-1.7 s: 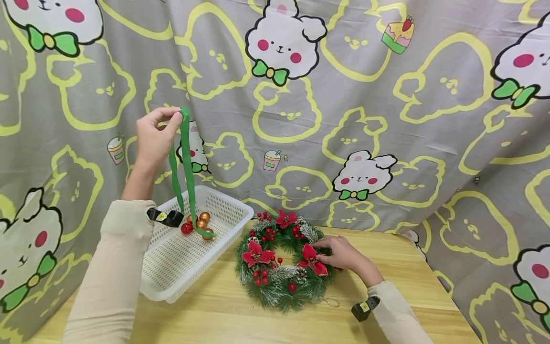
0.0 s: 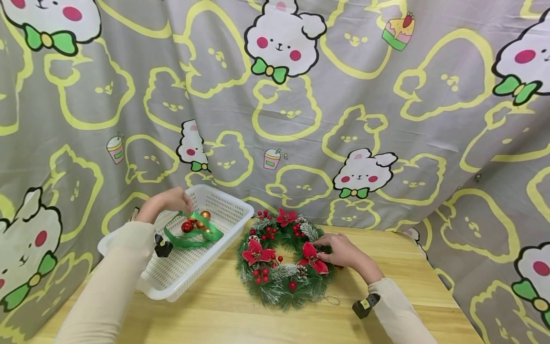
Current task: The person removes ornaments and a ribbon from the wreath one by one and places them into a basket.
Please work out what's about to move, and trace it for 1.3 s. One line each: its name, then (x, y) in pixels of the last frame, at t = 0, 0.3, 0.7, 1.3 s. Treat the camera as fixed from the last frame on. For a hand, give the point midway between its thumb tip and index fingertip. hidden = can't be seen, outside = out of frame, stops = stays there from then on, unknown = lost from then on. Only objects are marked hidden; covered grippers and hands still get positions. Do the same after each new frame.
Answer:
green ribbon: (198, 233) (191, 236) (188, 240) (188, 243)
left hand: (189, 215) (183, 224) (175, 229) (171, 242)

